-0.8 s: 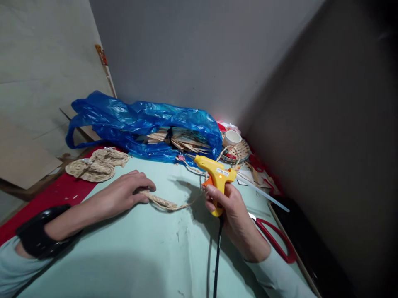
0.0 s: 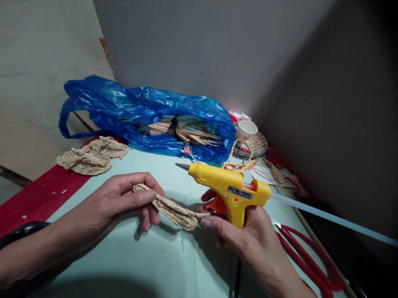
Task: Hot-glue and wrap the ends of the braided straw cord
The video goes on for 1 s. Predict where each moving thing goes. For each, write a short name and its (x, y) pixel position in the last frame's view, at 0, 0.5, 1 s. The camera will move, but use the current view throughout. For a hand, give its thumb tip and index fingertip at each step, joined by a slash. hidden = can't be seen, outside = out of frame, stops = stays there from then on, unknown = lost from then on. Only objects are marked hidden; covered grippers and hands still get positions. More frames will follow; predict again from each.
yellow hot glue gun: (233, 190) (251, 185) (236, 184)
coiled braided straw cord piece: (172, 212) (176, 244) (175, 279)
left hand: (161, 189)/(161, 200) (168, 213)/(170, 227) (179, 243)/(193, 241)
right hand: (196, 217)/(203, 205) (208, 205)/(220, 211) (202, 206)/(214, 212)

